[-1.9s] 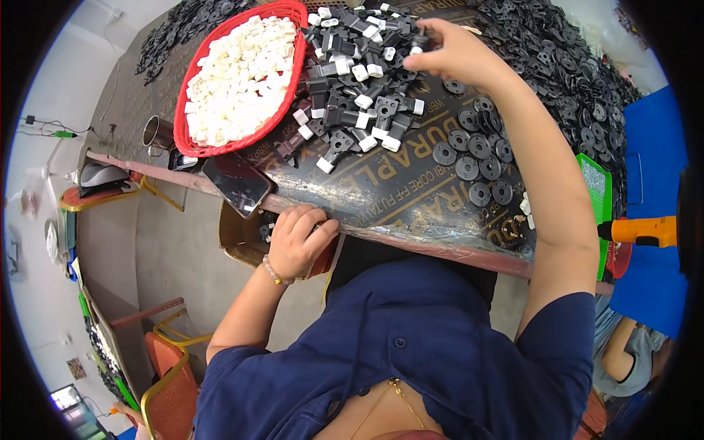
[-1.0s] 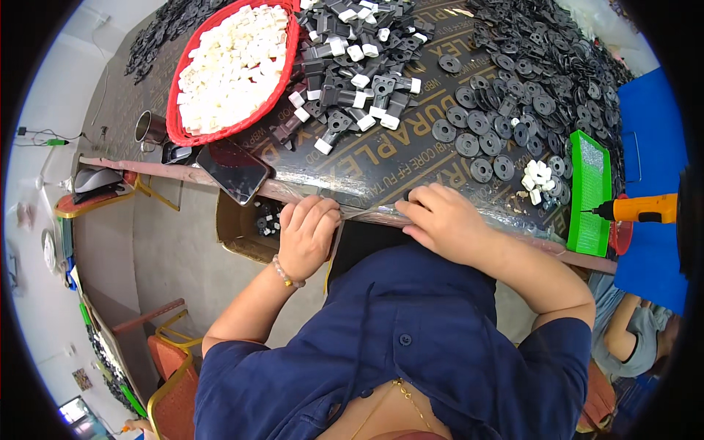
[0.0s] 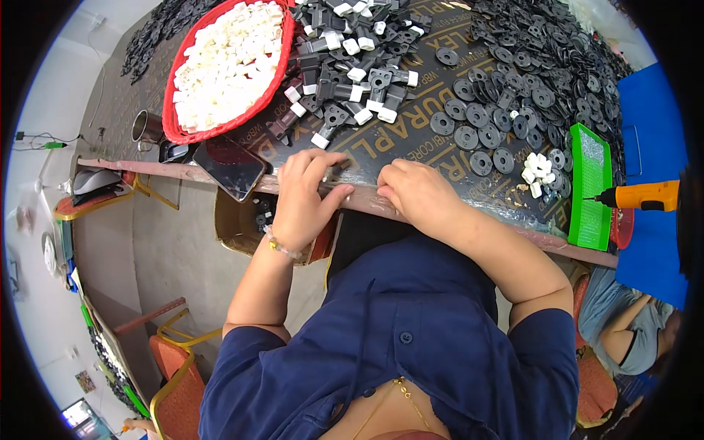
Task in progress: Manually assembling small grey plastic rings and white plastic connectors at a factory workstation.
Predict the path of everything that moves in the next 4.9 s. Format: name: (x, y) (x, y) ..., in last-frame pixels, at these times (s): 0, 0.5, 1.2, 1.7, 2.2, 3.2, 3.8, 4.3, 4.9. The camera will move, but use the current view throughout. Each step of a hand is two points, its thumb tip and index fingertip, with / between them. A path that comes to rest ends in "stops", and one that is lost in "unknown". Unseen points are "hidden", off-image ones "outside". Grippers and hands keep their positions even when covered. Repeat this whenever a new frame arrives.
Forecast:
black plastic bracket half: hidden hidden hidden hidden hidden (463, 64) (491, 79) (493, 93) (501, 94)
black plastic bracket half: hidden hidden hidden hidden hidden (502, 28) (509, 86) (518, 93) (512, 98)
left hand: (346, 182)/(341, 167) (336, 215)/(336, 195) (378, 207)/(376, 177) (371, 210)/(367, 177) (510, 105)/(518, 86) (453, 53)/(464, 59) (485, 73)/(493, 67) (486, 85)/(488, 79) (499, 109)/(504, 98)
right hand: (384, 192)/(387, 185) (381, 201)/(392, 195) (425, 233)/(424, 206) (409, 224)/(397, 200) (528, 93)/(526, 82) (509, 29)/(507, 20) (515, 90)/(515, 77) (511, 104)/(518, 78) (514, 104)/(519, 80)

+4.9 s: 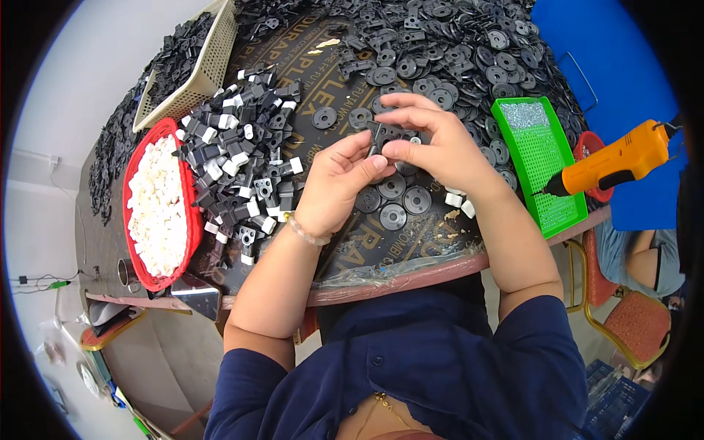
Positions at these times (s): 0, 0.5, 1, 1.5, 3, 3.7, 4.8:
black plastic bracket half: (376, 139) (386, 134) (338, 116) (323, 118) (331, 135) (230, 93) hidden
black plastic bracket half: (391, 135) (390, 133) (336, 113) (320, 117) (328, 135) (230, 93) hidden
white plastic connector cap: hidden hidden (439, 181) (362, 132) (367, 138) (234, 112) hidden
left hand: (380, 157)/(384, 138) (375, 152)/(377, 145) (341, 133)/(335, 112) (337, 128)/(312, 108) (354, 141)/(326, 106) (309, 127)/(338, 118) (360, 142)/(343, 102)
right hand: (394, 142)/(388, 111) (406, 147)/(410, 126) (448, 200)/(444, 187) (359, 134)/(360, 133) (371, 147)/(360, 125) (230, 130)/(232, 79) (361, 112)/(353, 101)

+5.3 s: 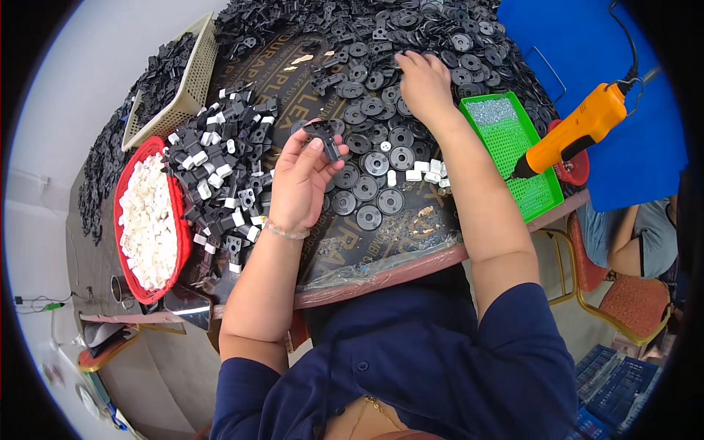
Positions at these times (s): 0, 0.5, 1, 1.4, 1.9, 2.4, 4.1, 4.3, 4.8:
black plastic bracket half: (324, 137) (317, 136) (328, 138) (334, 147) (350, 147) (304, 127) (182, 122) hidden hidden
black plastic bracket half: hidden (378, 69) (339, 136) (342, 144) (354, 144) (302, 125) (182, 122) hidden hidden
white plastic connector cap: (392, 178) (392, 178) (392, 178) (392, 178) (392, 178) (392, 173) (174, 137) hidden hidden
left hand: (317, 141)/(318, 127) (308, 140)/(310, 125) (318, 141)/(322, 121) (328, 145)/(334, 132) (353, 167)/(354, 153) (317, 144)/(310, 125) (292, 139)/(320, 127) (287, 141)/(309, 138) (322, 144)/(295, 113)
right hand: (408, 77)/(398, 55) (385, 68)/(386, 63) (346, 172)/(345, 139) (344, 172)/(339, 126) (360, 144)/(359, 138) (393, 178)/(393, 162) (173, 140)/(179, 95) (263, 63)/(269, 58) (313, 128)/(304, 128)

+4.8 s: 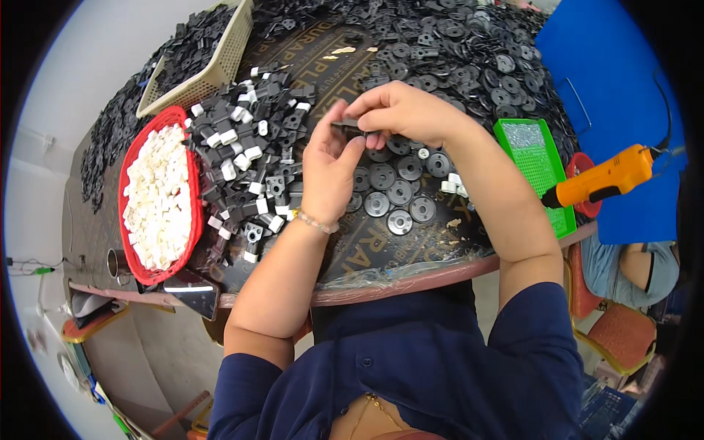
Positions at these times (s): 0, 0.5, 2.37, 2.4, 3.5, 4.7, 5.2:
black plastic bracket half: (349, 126) (352, 136) (374, 136) (374, 136) (388, 145) (344, 132) (348, 105)
black plastic bracket half: hidden hidden (396, 128) (396, 129) (394, 142) (341, 130) (348, 105)
white plastic connector cap: hidden hidden hidden hidden hidden (378, 145) (353, 132)
left hand: (365, 140)/(339, 104) (357, 134)/(353, 123) (368, 144)/(366, 125) (366, 144)/(365, 126) (389, 164)/(385, 152) (364, 142)/(339, 121) (327, 122)/(366, 123)
right hand: (359, 123)/(347, 122) (458, 94)/(466, 78) (401, 143)/(392, 105) (399, 144)/(390, 106) (401, 142)/(401, 136) (379, 148)/(375, 139) (348, 149)/(339, 83)

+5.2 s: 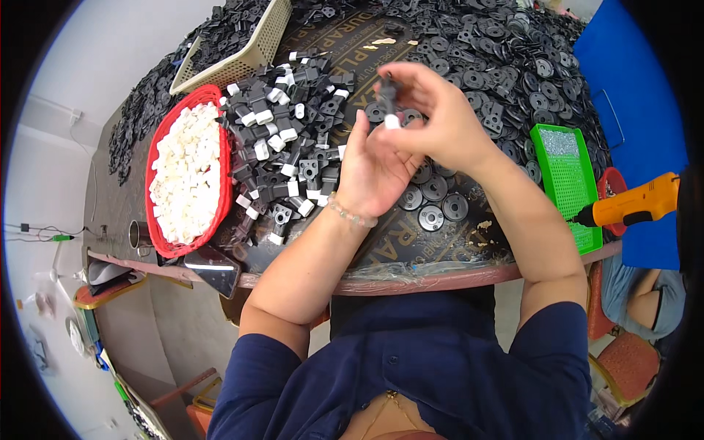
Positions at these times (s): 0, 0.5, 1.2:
left hand: (366, 110)/(404, 114) (348, 117)/(383, 113) (352, 120)/(379, 118)
right hand: (385, 138)/(380, 72) (229, 81)/(239, 45) (416, 54)/(406, 51)

